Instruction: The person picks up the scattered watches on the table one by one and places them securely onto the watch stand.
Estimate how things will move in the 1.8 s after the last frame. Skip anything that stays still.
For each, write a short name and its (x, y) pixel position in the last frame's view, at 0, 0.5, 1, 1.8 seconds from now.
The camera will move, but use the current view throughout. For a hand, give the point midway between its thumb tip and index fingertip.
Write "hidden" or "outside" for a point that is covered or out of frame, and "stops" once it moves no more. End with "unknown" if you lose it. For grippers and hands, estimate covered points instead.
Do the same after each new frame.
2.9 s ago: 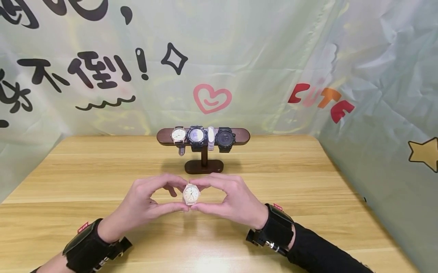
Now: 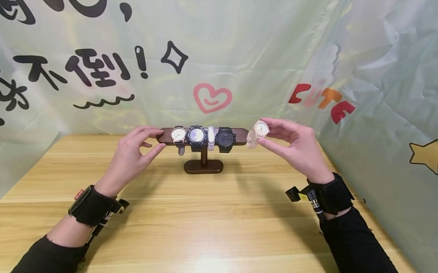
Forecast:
white watch with pale strap: (260, 130) (265, 128) (261, 131) (248, 134)
right hand: (265, 133) (270, 131) (265, 133) (252, 134)

